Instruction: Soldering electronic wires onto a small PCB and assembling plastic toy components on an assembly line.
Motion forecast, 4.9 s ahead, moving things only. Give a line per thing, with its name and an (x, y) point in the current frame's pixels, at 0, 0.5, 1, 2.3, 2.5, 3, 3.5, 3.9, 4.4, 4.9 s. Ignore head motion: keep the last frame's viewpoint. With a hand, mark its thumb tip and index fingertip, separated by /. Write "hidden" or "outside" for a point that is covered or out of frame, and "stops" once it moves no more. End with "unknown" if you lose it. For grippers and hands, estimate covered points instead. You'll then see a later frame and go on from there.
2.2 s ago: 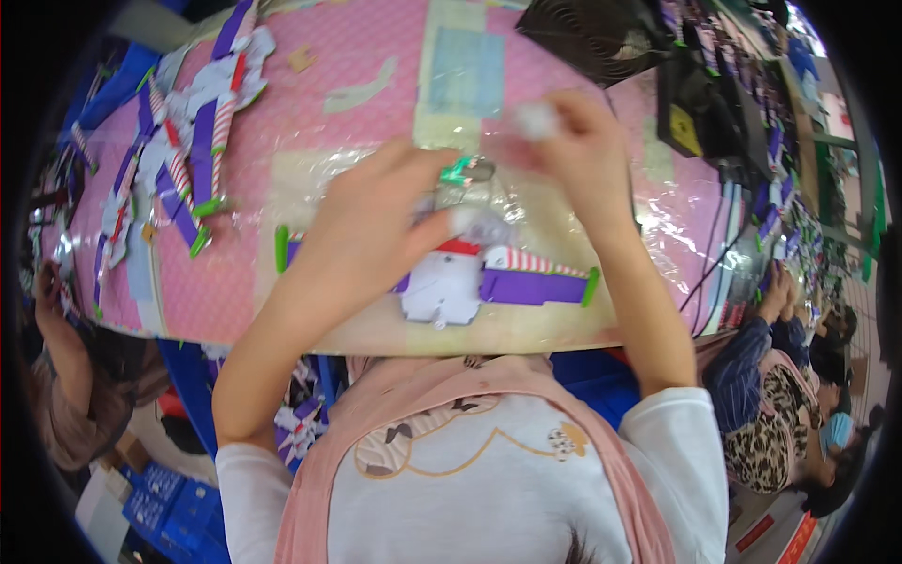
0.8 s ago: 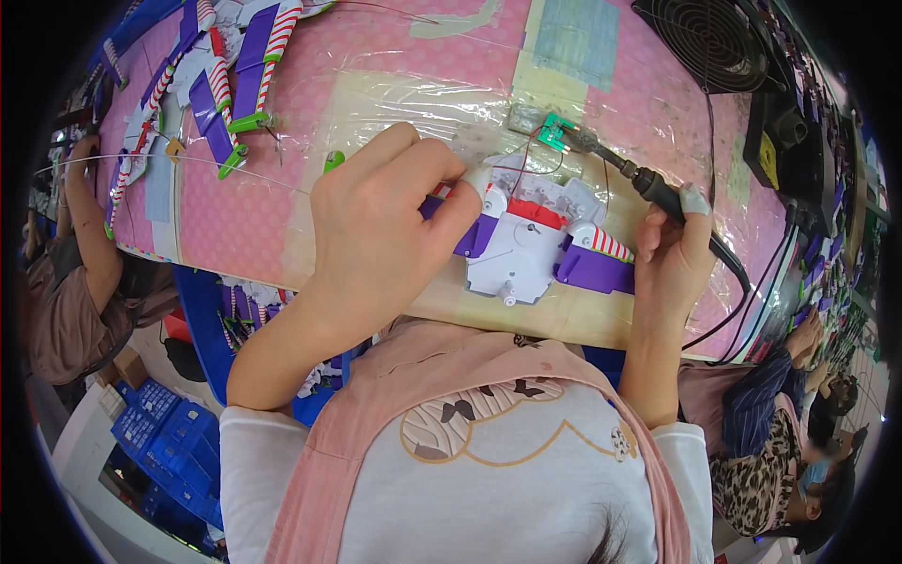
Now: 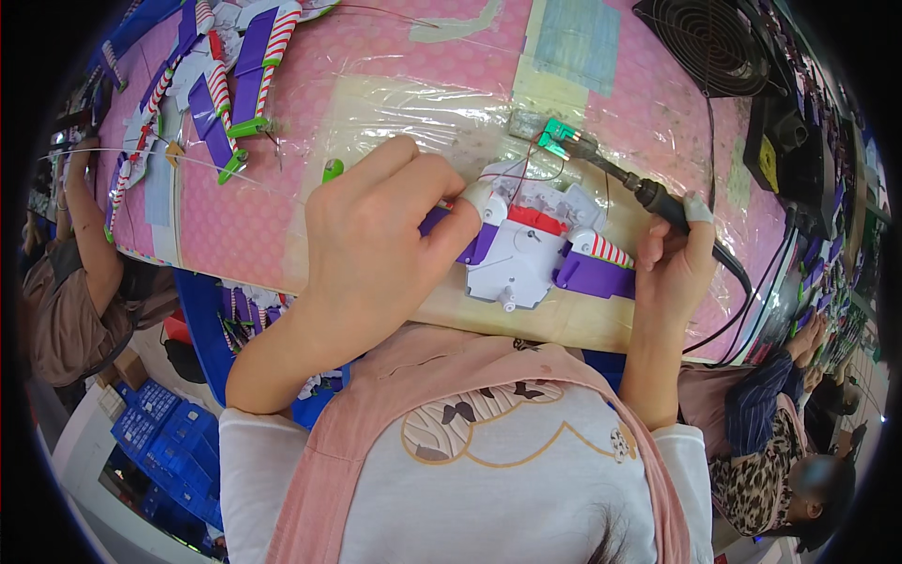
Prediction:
black soldering iron: (653, 196) (661, 199) (665, 194) (672, 168) (674, 170) (753, 207) (838, 157) (843, 155) (847, 178) (820, 199)
thin silver solder wire: (476, 178) (482, 181) (480, 177) (316, 188) (315, 192) (313, 196) (299, 181) (298, 175) (305, 171) (309, 173)
left hand: (458, 199)/(447, 190) (462, 198)/(454, 193) (457, 201)/(446, 198) (320, 195)/(328, 180) (318, 196)/(328, 182) (310, 191)/(323, 180) (315, 202)/(322, 167) (319, 197)/(322, 161) (328, 184)/(327, 158) (323, 189)/(329, 162)
right hand: (699, 196)/(677, 209) (702, 191)/(692, 208) (698, 190)/(686, 203) (708, 149)/(699, 164) (709, 151)/(701, 162) (798, 207)/(784, 196) (853, 148)/(849, 163) (853, 144)/(850, 161) (846, 158)/(840, 167) (818, 186)/(819, 174)

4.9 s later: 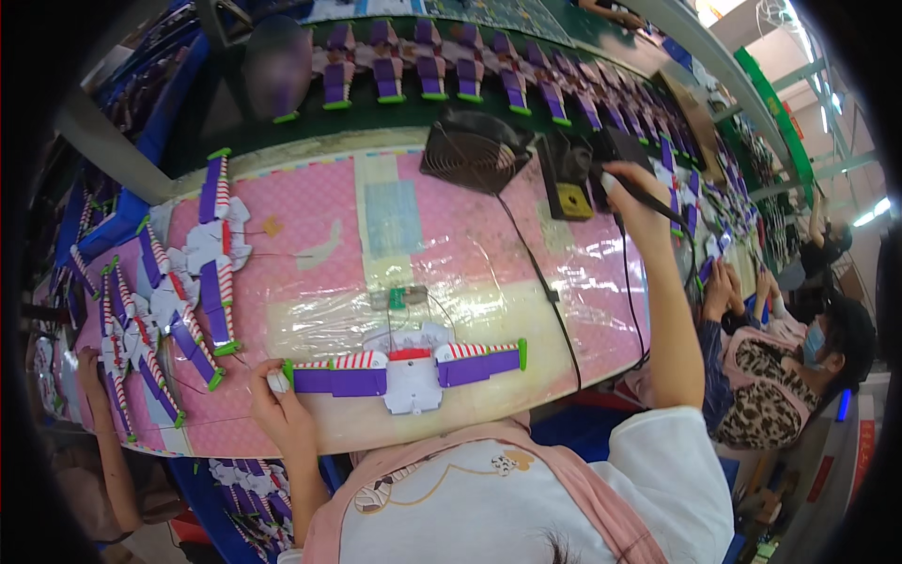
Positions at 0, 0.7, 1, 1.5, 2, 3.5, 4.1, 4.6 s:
purple and white toy wing assembly: (413, 379) (423, 334) (260, 80) stops
purple and white toy wing assembly: (214, 244) (214, 244) (214, 244) (214, 244) (309, 263) (424, 394) stops
small green and tan circuit board: (272, 226) (272, 226) (272, 226) (272, 226) hidden hidden (358, 330) hidden
black soldering iron: (627, 185) hidden hidden hidden hidden (592, 185) stops
left hand: (279, 380)/(277, 362) (289, 372)/(288, 356) (301, 365)/(299, 351) (309, 367)/(302, 348) (294, 396)/(304, 390) (302, 328)/(281, 317) (385, 358)/(378, 340) (360, 356)/(356, 351)
right hand: (613, 181)/(611, 170) (530, 324)/(519, 333) (274, 115)/(267, 116) (287, 226)/(288, 236) (355, 300)/(346, 292) (358, 359)/(356, 355) (405, 369)/(399, 359) (396, 367)/(393, 359)

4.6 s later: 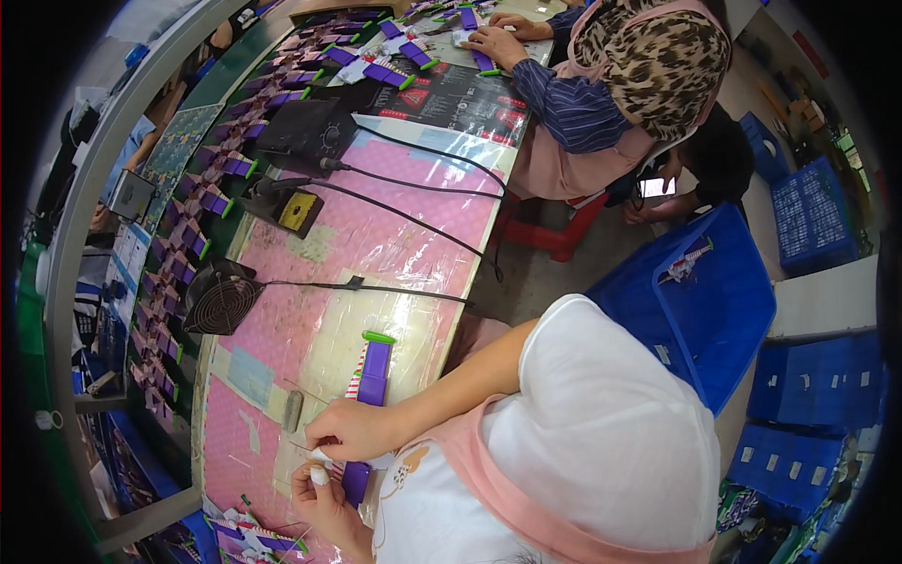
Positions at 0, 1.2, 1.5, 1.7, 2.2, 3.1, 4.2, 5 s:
small green and tan circuit board: hidden (327, 420) (326, 417) (328, 417) (327, 416) (331, 419) (339, 417) (299, 449)
left hand: (307, 470)/(310, 466) (323, 464)/(316, 460) (320, 463)/(314, 460) (320, 462)/(315, 460) (322, 464)/(315, 460) (332, 470)/(321, 465) (319, 456)/(307, 446) (302, 456)/(298, 448)
right hand: (326, 455)/(321, 452) (328, 443)/(329, 437) (327, 444)/(327, 436) (328, 443)/(329, 438) (330, 445)/(327, 440) (326, 450)/(328, 446) (327, 434)/(337, 434) (333, 408)/(345, 399)

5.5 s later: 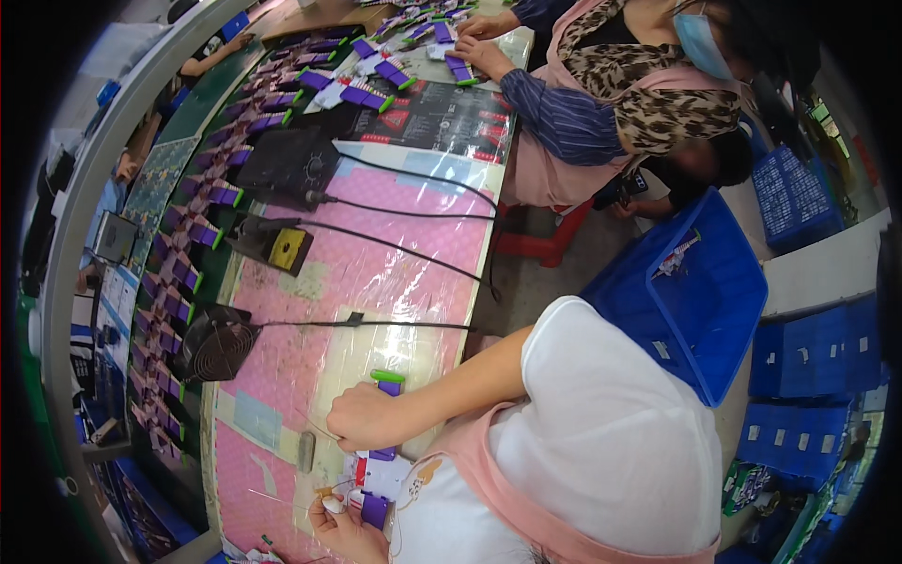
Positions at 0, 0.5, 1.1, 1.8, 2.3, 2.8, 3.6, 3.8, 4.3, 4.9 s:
small green and tan circuit board: (324, 493) (326, 498) (325, 484) (324, 486) (327, 488) (319, 473) (308, 453) stops
black soldering iron: (276, 223) hidden hidden hidden hidden hidden (319, 259) (329, 363) (330, 370) (330, 377)
thin silver solder wire: hidden hidden (318, 484) (323, 486) (326, 485) (329, 505) (329, 505) (328, 508) (324, 488) (326, 484)
left hand: (322, 501)/(321, 496) (332, 504)/(329, 500) (339, 489)/(334, 484) (340, 491)/(332, 486) (344, 492)/(335, 491) (344, 474)/(333, 465) (336, 516)/(325, 513) (338, 516)/(322, 512) (340, 503)/(319, 492) (340, 499)/(323, 490)
right hand: (346, 442)/(354, 431) (336, 486)/(326, 483) (329, 473)/(336, 465) (327, 476)/(336, 470) (330, 478)/(336, 470) (316, 454)/(334, 437) (319, 259)/(313, 269) (316, 346)/(325, 363) (315, 356)/(327, 369) (311, 362)/(323, 369)

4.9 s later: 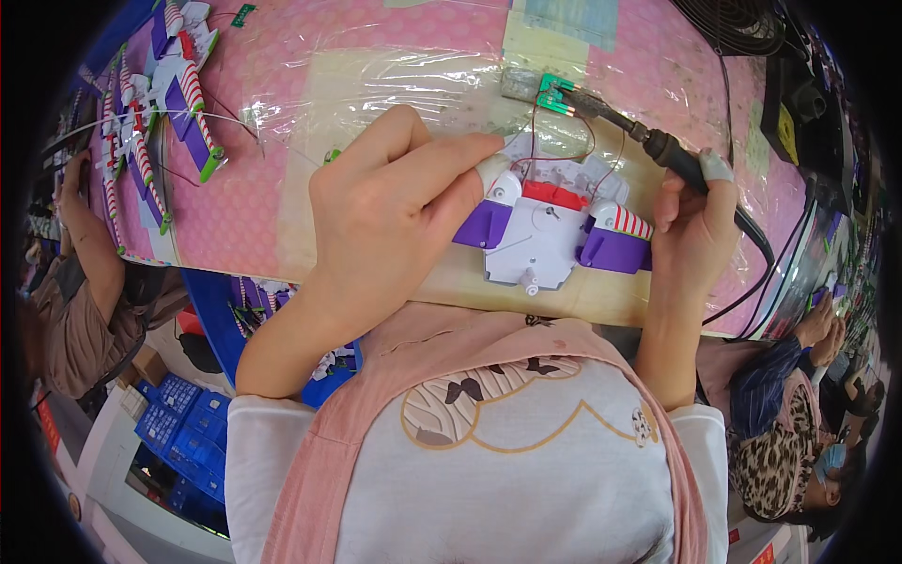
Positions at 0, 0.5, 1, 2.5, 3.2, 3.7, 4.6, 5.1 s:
purple and white toy wing assembly: (540, 237) (540, 237) (540, 237) (540, 237) (568, 270) hidden hidden hidden
purple and white toy wing assembly: (176, 70) (176, 70) (176, 70) (176, 70) (176, 70) (176, 70) (176, 70) (525, 239)
black soldering iron: (664, 148) (661, 151) (681, 147) (808, 116) stops
thin silver solder wire: (505, 142) (503, 148) (496, 149) hidden hidden (286, 242) hidden hidden
left hand: (465, 171)/(490, 138) (462, 178)/(487, 142) (452, 173)/(481, 139) (606, 364)/(628, 296) (373, 156)/(357, 100) (296, 217)/(297, 177) (218, 133)/(213, 108) (244, 226)/(270, 192)
right hand: (716, 154)/(697, 161) (711, 155)/(696, 170) (728, 160)/(707, 169) (474, 234)/(473, 231) (625, 305)/(634, 266) outside outside/(283, 23) (606, 283)/(577, 169)

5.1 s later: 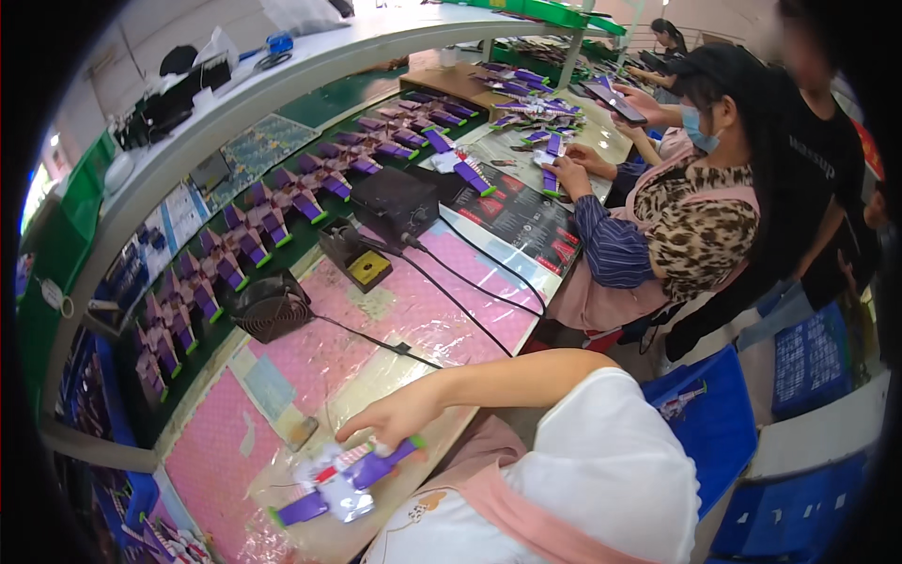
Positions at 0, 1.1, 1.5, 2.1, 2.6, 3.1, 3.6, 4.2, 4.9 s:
purple and white toy wing assembly: (340, 484) (370, 484) stops
small green and tan circuit board: (222, 482) (222, 482) (294, 498) (276, 500) (305, 503) (342, 442) (340, 436) (347, 439) (350, 441)
left hand: outside/(293, 551) (327, 468)/(323, 470) (328, 496)/(316, 479) (299, 504)/(288, 499) (307, 499)/(295, 493) (315, 492)/(310, 488) (313, 489)/(307, 485) (315, 492)/(307, 487) (319, 497)/(310, 490)
right hand: (384, 460)/(336, 446) (355, 505)/(349, 506) (322, 490)/(325, 489) (315, 474)/(314, 474) (329, 480)/(319, 476) (323, 479)/(328, 475) stops

